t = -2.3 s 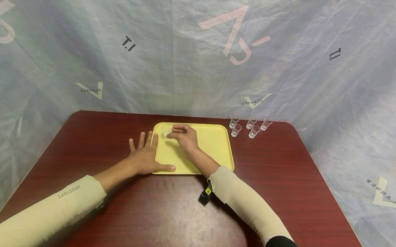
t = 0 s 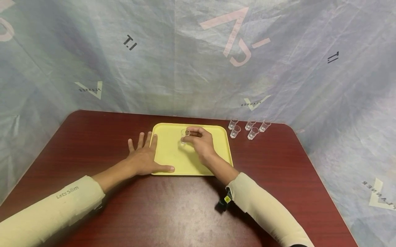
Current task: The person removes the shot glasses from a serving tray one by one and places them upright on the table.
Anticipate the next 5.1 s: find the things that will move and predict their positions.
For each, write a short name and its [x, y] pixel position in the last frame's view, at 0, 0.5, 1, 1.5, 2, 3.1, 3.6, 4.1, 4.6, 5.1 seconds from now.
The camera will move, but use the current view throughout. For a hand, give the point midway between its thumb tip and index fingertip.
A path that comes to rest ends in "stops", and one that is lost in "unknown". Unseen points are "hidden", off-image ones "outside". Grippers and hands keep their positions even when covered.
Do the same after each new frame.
clear shot glass: [185, 139] [194, 138] [208, 138] [220, 139] [228, 139] [247, 141] [257, 141] [264, 141] [267, 138] [267, 136]
right hand: [184, 134] [194, 134] [208, 134] [220, 135] [229, 135] [248, 137] [261, 137] [267, 137] [270, 134] [269, 133]

